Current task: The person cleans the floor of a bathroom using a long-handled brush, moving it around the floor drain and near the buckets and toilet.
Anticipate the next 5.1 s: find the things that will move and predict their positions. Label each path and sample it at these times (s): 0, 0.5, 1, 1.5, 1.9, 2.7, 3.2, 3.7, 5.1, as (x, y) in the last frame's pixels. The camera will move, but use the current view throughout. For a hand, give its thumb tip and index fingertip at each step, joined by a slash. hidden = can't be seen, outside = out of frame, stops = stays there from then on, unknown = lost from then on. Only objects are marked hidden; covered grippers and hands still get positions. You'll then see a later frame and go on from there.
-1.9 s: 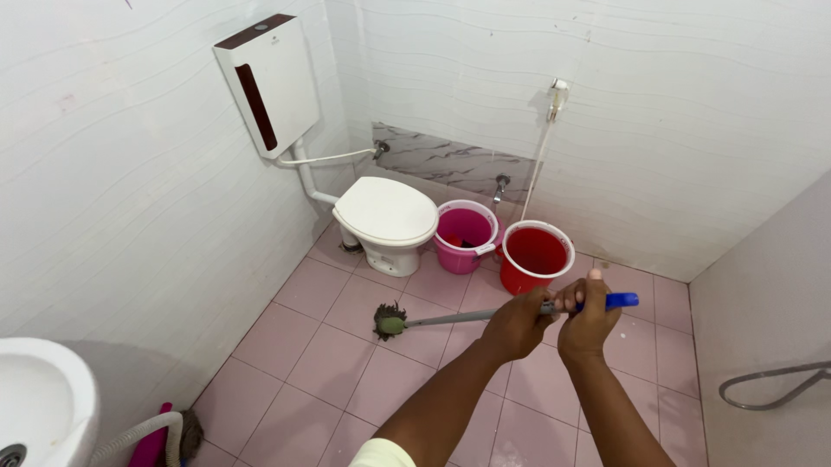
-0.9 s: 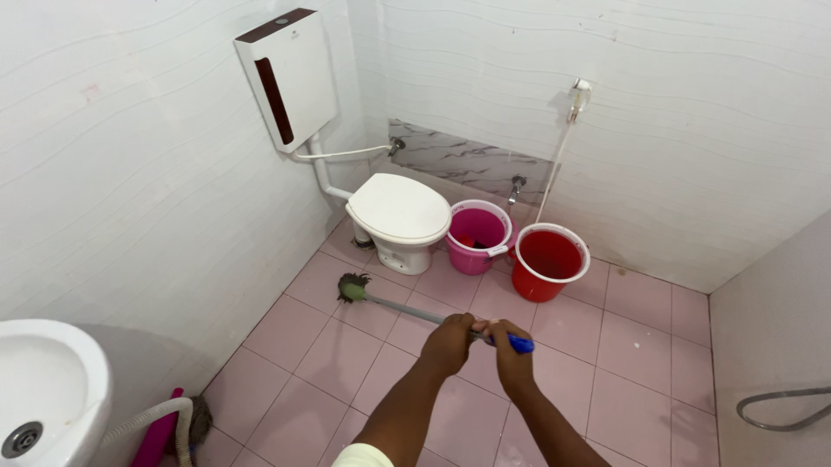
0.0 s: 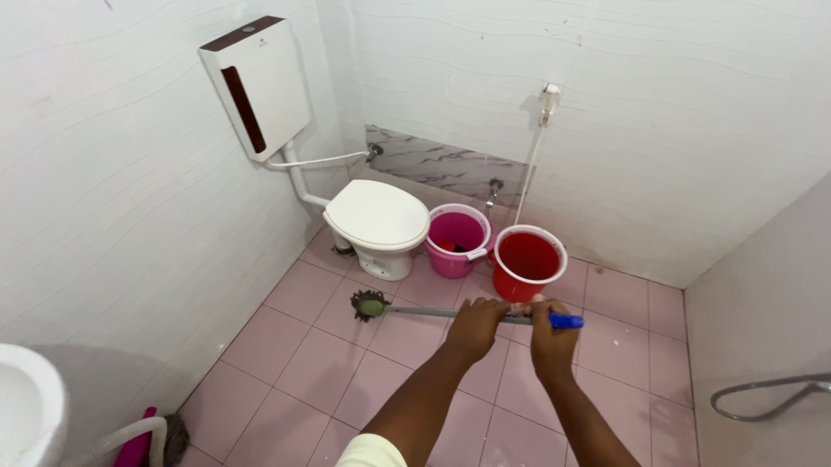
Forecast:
long-handled mop with green head and blue tip: (445, 313) (396, 304) (426, 315) (365, 303) (328, 278) (333, 269) (301, 278) (349, 287) (369, 302)
left hand: (490, 320)/(507, 312) (437, 340)/(432, 310) (493, 325)/(485, 315) (416, 321)/(413, 311) (371, 295)/(368, 281) (400, 258)/(396, 260) (356, 282)/(352, 277) (418, 274)/(411, 277) (419, 321)/(413, 318)
right hand: (538, 300)/(528, 310) (439, 317)/(437, 324) (520, 289)/(506, 303) (425, 305)/(415, 310) (369, 282)/(365, 285) (401, 224)/(394, 237) (348, 264)/(342, 275) (414, 249)/(410, 259) (409, 310)/(407, 320)

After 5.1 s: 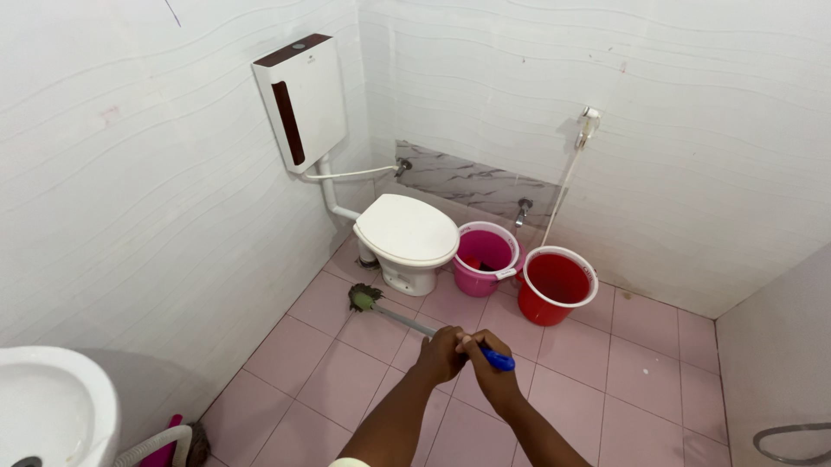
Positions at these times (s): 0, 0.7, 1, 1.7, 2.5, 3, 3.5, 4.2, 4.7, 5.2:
long-handled mop with green head and blue tip: (421, 328) (471, 341) (451, 333) (389, 321) (442, 309) (432, 296) (446, 282) (458, 268) (415, 277) (472, 266)
left hand: (469, 349)/(462, 346) (559, 343)/(551, 339) (530, 340)/(519, 339) (438, 337)/(435, 338) (506, 320)/(501, 315) (481, 311)/(474, 312) (498, 293)/(492, 294) (517, 261)/(513, 256) (457, 290)/(448, 280) (526, 262)/(517, 260)
right hand: (467, 340)/(463, 350) (577, 297)/(576, 322) (545, 301)/(541, 323) (439, 324)/(439, 338) (526, 288)/(519, 307) (495, 289)/(489, 305) (511, 268)/(504, 280) (537, 227)/(534, 243) (467, 263)/(468, 280) (553, 216)/(550, 236)

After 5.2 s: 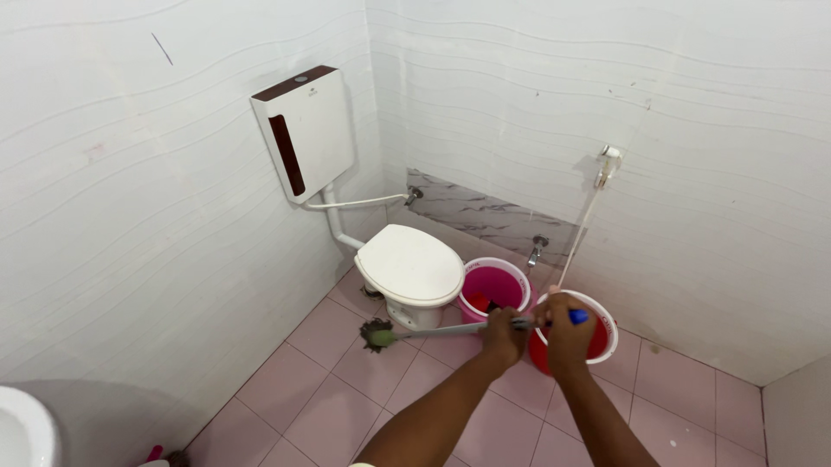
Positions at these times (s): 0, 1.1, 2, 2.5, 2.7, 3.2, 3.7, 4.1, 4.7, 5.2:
long-handled mop with green head and blue tip: (464, 330) (430, 324) (401, 308) (405, 306) (423, 305) (394, 301) (400, 294) (427, 292) (409, 301) (435, 293)
left hand: (529, 326)/(519, 323) (491, 343)/(483, 332) (458, 325)/(453, 322) (474, 320)/(462, 316) (499, 308)/(491, 313) (452, 308)/(447, 311) (455, 301)/(450, 292) (496, 283)/(486, 288) (462, 318)/(459, 307) (502, 284)/(498, 284)
right hand: (554, 289)/(549, 313) (491, 318)/(482, 328) (465, 292)/(458, 317) (480, 290)/(473, 314) (510, 268)/(504, 294) (458, 276)/(452, 298) (473, 270)/(462, 291) (500, 256)/(488, 270) (480, 291)/(463, 303) (514, 247)/(510, 266)

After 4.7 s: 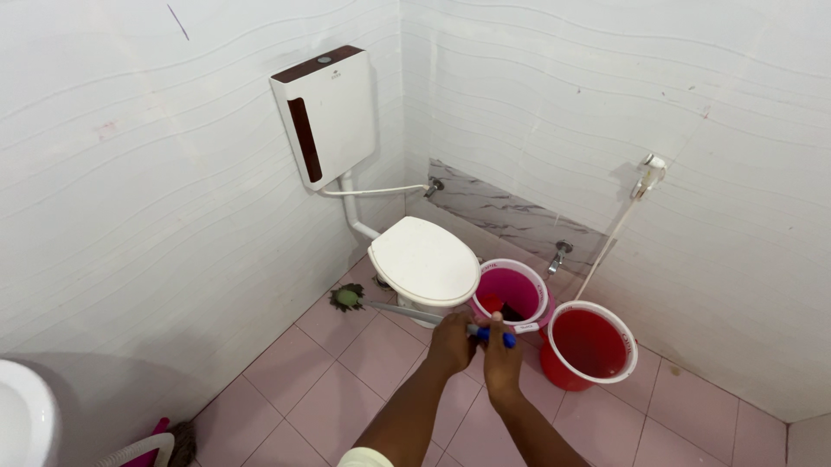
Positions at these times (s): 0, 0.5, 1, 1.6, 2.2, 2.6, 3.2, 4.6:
long-handled mop with green head and blue tip: (419, 315) (448, 314) (431, 320) (432, 315) (448, 318) (417, 320) (448, 320) (407, 322)
left hand: (475, 337)/(474, 324) (523, 309)/(519, 307) (497, 330)/(489, 332) (491, 321)/(488, 322) (516, 318)/(508, 324) (479, 337)/(474, 335) (529, 319)/(518, 320) (480, 326)/(469, 330)
right hand: (498, 315)/(479, 325) (541, 274)/(535, 294) (508, 301)/(499, 320) (507, 293)/(497, 318) (533, 286)/(519, 307) (478, 323)/(468, 333) (538, 278)/(537, 305) (488, 292)/(481, 320)

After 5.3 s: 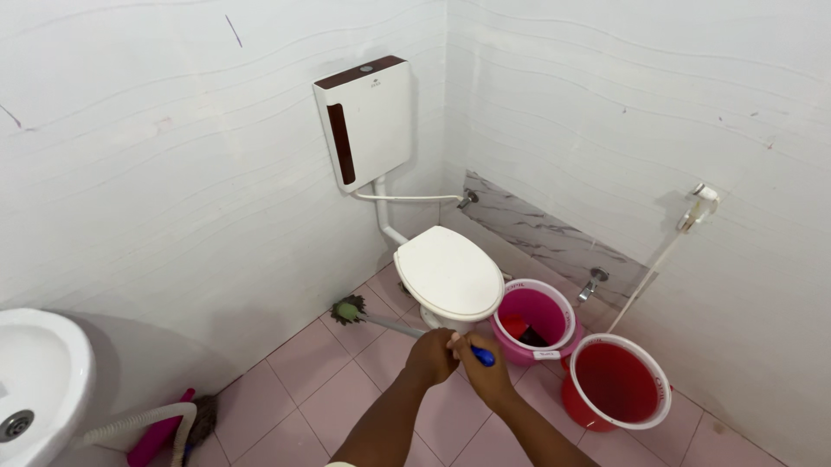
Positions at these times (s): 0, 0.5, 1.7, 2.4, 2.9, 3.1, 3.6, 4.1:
long-handled mop with green head and blue tip: (408, 331) (442, 332) (410, 339) (384, 347) (404, 342) (391, 344) (364, 342) (371, 337)
left hand: (460, 352)/(455, 351) (512, 332)/(505, 333) (480, 337)/(471, 341) (438, 368)/(429, 369) (476, 333)/(467, 338) (461, 340)/(454, 342) (424, 356)/(415, 359) (439, 320)/(432, 328)
right hand: (455, 338)/(452, 354) (526, 292)/(520, 324) (481, 310)/(480, 336) (431, 352)/(428, 372) (481, 292)/(482, 327) (464, 307)/(460, 336) (415, 336)/(419, 361) (440, 283)/(440, 312)

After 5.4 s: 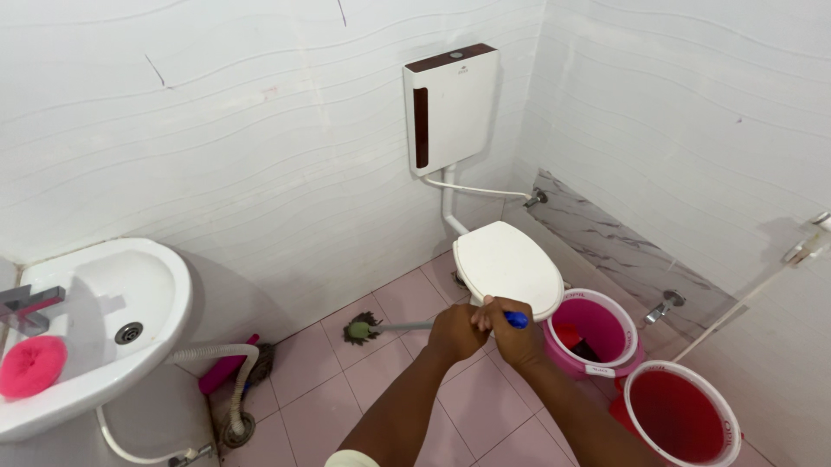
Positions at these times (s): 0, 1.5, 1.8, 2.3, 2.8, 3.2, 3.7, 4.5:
long-handled mop with green head and blue tip: (421, 326) (357, 344) (364, 344) (340, 346) (347, 344) (359, 352) (342, 367) (359, 349)
left hand: (486, 326)/(477, 333) (417, 354)/(413, 355) (433, 335)/(425, 341) (407, 340)/(402, 343) (422, 334)/(406, 336) (424, 324)/(421, 333) (401, 356)/(397, 359) (414, 341)/(413, 340)
right hand: (488, 300)/(490, 329) (414, 332)/(412, 355) (435, 311)/(436, 331) (402, 321)/(403, 340) (410, 310)/(411, 331) (425, 300)/(431, 326) (393, 347)/(392, 364) (409, 330)/(405, 346)

